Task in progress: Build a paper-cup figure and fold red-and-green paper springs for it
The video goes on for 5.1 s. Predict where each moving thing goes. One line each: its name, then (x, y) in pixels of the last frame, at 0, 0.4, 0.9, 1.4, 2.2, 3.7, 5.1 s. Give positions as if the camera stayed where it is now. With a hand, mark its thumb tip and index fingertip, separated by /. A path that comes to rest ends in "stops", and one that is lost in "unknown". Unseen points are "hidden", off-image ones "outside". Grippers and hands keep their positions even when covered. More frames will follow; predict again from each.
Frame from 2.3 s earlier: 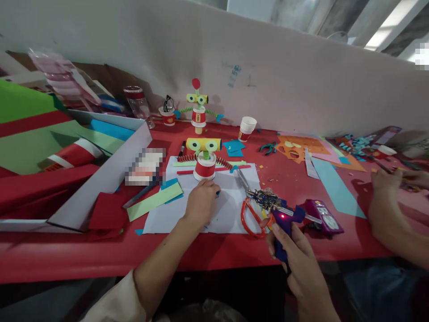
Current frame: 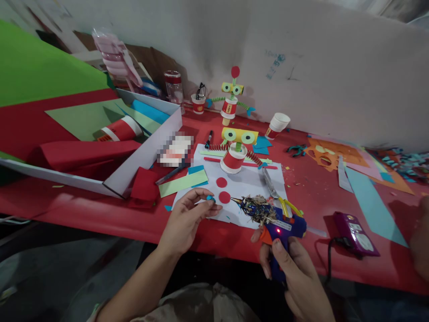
blue hot glue gun: (277, 222) (272, 224) (267, 224) (266, 224) (266, 226) hidden (304, 168)
small blue paper piece: (209, 198) (216, 202) (218, 203) (218, 205) (219, 204) (246, 114) (248, 108)
left hand: (215, 201)/(211, 196) (220, 207)/(218, 197) (219, 209)/(217, 201) (219, 210)/(218, 203) (220, 210)/(218, 203) (244, 110)/(254, 92) (237, 102)/(251, 81)
right hand: (270, 237)/(260, 239) (267, 240)/(259, 251) (263, 240)/(255, 255) (261, 240)/(252, 250) (262, 244)/(254, 254) unknown

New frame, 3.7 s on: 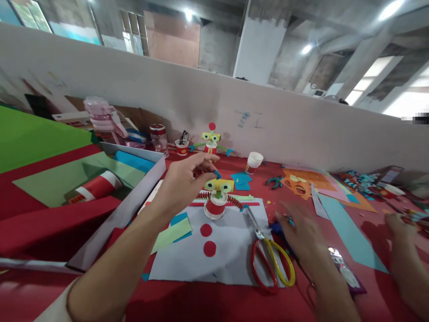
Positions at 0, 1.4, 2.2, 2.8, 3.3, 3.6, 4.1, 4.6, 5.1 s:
left hand: (215, 174)/(222, 160) (209, 167)/(219, 151) (215, 190)/(216, 177) (214, 190)/(218, 179) (216, 190)/(218, 179) (216, 190)/(218, 179) (216, 191)/(216, 176) stops

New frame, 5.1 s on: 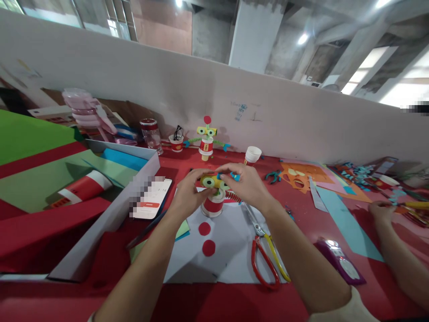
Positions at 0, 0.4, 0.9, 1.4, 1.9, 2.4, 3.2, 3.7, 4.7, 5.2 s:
blue hot glue gun: (279, 229) (279, 229) (279, 229) (279, 229) (279, 229) (279, 229) (279, 229) (283, 227) (254, 251) (239, 253)
red paper circle: (208, 248) (208, 248) (208, 248) (209, 248) (215, 249) (213, 249) (206, 256) (210, 252) (209, 240) (209, 240)
red paper circle: (204, 228) (204, 228) (204, 228) (204, 228) (206, 227) (207, 236) (201, 256) hidden hidden hidden
left hand: (213, 189)/(213, 172) (213, 189)/(212, 171) (196, 188)/(190, 171) (196, 250)/(204, 244) (204, 230)/(207, 227) (199, 231)/(206, 230) (197, 258)/(201, 250) (210, 248)/(213, 249) (189, 265)/(200, 250) (191, 265)/(205, 245)
right hand: (223, 176)/(214, 173) (230, 174)/(222, 169) (257, 192)/(250, 188) (212, 251)/(212, 242) (218, 254)/(210, 248) (216, 252)/(212, 243) (210, 261)/(206, 257) (283, 236)/(282, 226) (253, 266)/(251, 262) (238, 266)/(241, 268)

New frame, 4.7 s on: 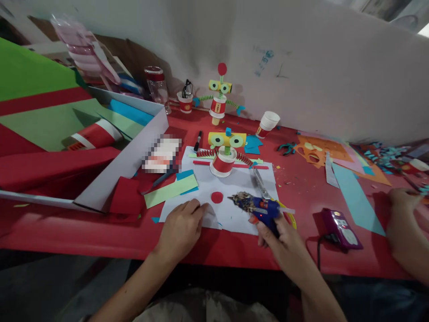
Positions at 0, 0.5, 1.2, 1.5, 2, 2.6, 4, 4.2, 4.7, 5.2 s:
blue hot glue gun: (262, 208) (247, 208) (244, 205) (242, 205) (259, 200) (292, 193) (286, 196) stops
red paper circle: (217, 197) (217, 197) (217, 197) (217, 197) (217, 197) (217, 199) (221, 207) (219, 208) (235, 174) (247, 118)
left hand: (198, 213)/(208, 203) (199, 214)/(213, 201) (200, 214)/(212, 200) (200, 214)/(212, 200) (199, 214)/(213, 201) (209, 195)/(218, 196) (215, 200)/(220, 197) (216, 199)/(220, 202) (216, 164)/(215, 154) (233, 136)/(230, 129)
right hand: (259, 221)/(256, 218) (245, 219)/(246, 222) (241, 215)/(243, 213) (241, 216)/(243, 217) (257, 209)/(257, 208) (289, 198)/(295, 189) (226, 200)/(219, 198) (226, 201)/(218, 198) (241, 171)/(238, 172) (245, 115)/(242, 117)

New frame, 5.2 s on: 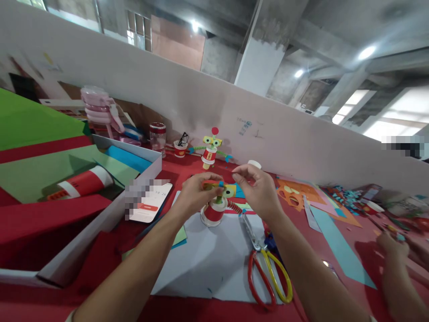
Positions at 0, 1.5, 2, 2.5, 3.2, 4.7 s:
red paper circle: (237, 177) (226, 182) (228, 182) (228, 182) (224, 183) (223, 181)
left hand: (225, 188)/(222, 181) (233, 188)/(229, 186) (229, 188)/(229, 185) (231, 188)/(230, 185) (211, 205)/(199, 170) (223, 188)/(222, 171)
right hand: (235, 174)/(232, 175) (234, 181)/(231, 181) (234, 183)/(232, 177) (235, 183)/(233, 177) (234, 184)/(231, 177) (228, 182)/(224, 182)

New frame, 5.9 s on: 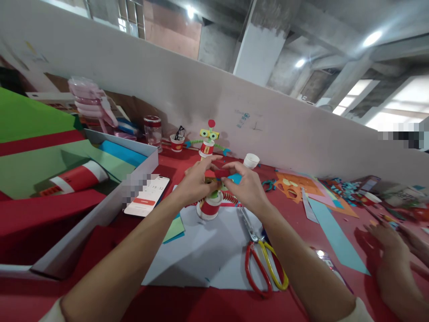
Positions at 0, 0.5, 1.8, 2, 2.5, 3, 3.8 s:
left hand: (218, 184)/(221, 159) (214, 184)/(215, 157) (213, 174)/(217, 171) (213, 174)/(220, 170) (215, 173)/(222, 171) (214, 172)/(220, 171) (194, 177)/(193, 163)
right hand: (225, 178)/(221, 169) (241, 182)/(238, 174) (224, 171)/(221, 172) (224, 171)/(221, 173) (226, 171)/(223, 174) (224, 173)/(221, 171) (259, 171)/(250, 171)

